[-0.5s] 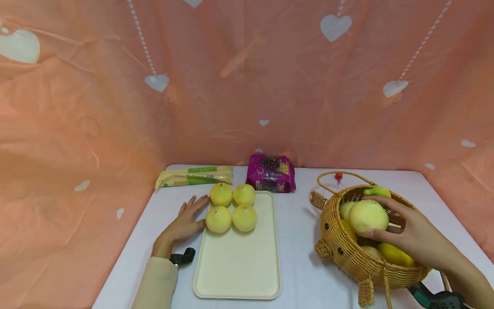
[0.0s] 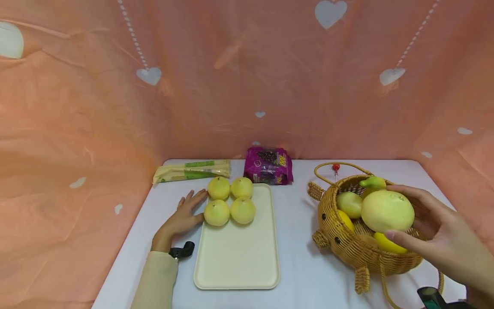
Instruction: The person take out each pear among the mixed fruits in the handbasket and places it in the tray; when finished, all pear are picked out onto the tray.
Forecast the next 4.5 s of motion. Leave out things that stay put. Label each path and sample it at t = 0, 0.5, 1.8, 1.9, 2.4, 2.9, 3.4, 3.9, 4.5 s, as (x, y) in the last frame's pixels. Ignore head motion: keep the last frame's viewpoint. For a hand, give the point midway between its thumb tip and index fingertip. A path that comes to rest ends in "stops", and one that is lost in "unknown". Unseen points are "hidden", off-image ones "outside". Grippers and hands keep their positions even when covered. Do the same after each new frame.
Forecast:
pale yellow pear: (387, 212) (317, 209) (217, 237) (217, 238) (215, 240) (215, 237) stops
right hand: (385, 210) (314, 208) (213, 236) (212, 239) (211, 239) (210, 236) (215, 233) (281, 243) (382, 227)

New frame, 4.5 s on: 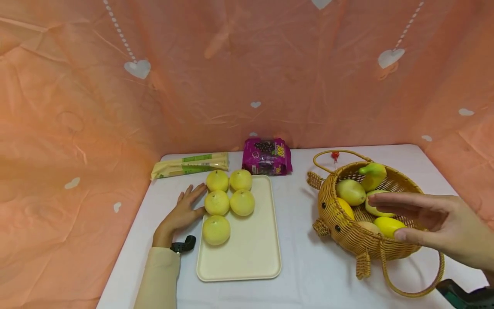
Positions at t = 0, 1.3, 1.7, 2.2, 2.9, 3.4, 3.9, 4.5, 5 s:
pale yellow pear: (380, 203) (381, 203) (379, 206) (376, 207) (382, 205) (399, 210) (358, 211) (295, 212) (262, 217)
right hand: (383, 215) (384, 210) (378, 208) (373, 207) (372, 208) (387, 207) (350, 211) (288, 211) (254, 216)

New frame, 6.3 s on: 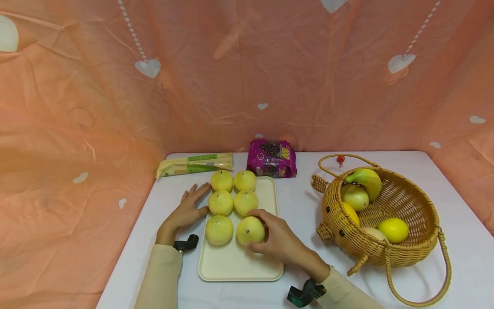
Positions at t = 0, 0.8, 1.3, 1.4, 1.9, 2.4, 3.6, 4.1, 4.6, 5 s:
pale yellow pear: (355, 198) (355, 198) (355, 198) (355, 198) (355, 198) (355, 198) hidden hidden (365, 215) (371, 217)
yellow-green banana: (367, 180) (367, 180) (367, 180) (367, 180) (367, 180) (367, 180) (367, 180) (374, 180) (381, 180) (361, 184)
right hand: (245, 230) (247, 227) (249, 224) (250, 226) (324, 254) (373, 216) (349, 211) unknown

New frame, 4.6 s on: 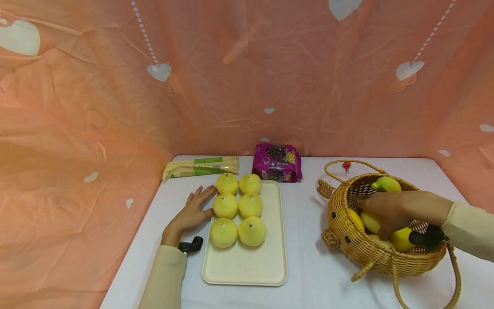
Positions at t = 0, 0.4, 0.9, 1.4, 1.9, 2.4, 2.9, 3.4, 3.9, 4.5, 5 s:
pale yellow pear: (371, 221) (377, 223) (411, 213) (407, 234) (320, 242) (245, 261) (235, 270) (235, 269) (238, 265) (233, 259) (235, 257)
yellow-green banana: (387, 185) (368, 188) (372, 206) stops
right hand: (365, 222) (368, 228) (395, 211) (396, 233) (312, 241) (238, 259) (226, 271) (227, 267) (233, 266) (234, 261) (234, 260)

